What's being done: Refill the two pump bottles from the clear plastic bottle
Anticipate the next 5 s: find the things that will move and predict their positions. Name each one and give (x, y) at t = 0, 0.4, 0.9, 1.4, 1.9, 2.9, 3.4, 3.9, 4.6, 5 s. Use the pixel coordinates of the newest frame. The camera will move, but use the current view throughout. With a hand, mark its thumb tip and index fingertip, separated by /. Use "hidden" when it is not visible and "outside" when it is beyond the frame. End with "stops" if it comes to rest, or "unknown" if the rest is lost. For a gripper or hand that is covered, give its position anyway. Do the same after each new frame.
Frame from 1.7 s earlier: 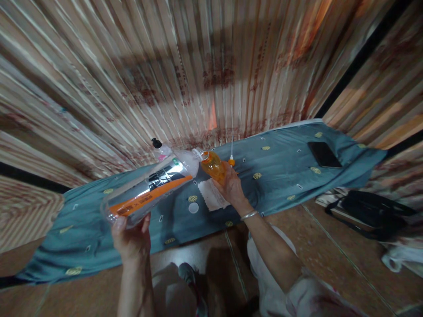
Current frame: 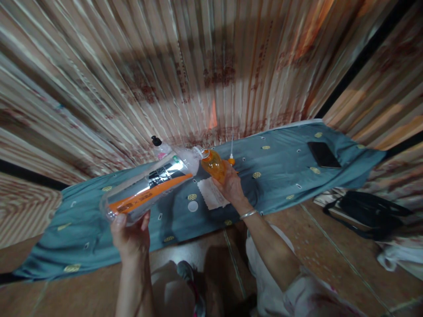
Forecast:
clear plastic bottle with orange and black label: (153, 184) (152, 184) (152, 184) (152, 184) (155, 184) (160, 183) (158, 182) (159, 179) stops
left hand: (128, 212)/(125, 206) (128, 213)/(125, 206) (127, 212)/(127, 209) (128, 212)/(126, 207) (130, 211)/(128, 207) (132, 208)/(129, 194) (130, 205)/(132, 199) (127, 201)/(133, 194) (123, 196)/(132, 190) (124, 196)/(133, 192)

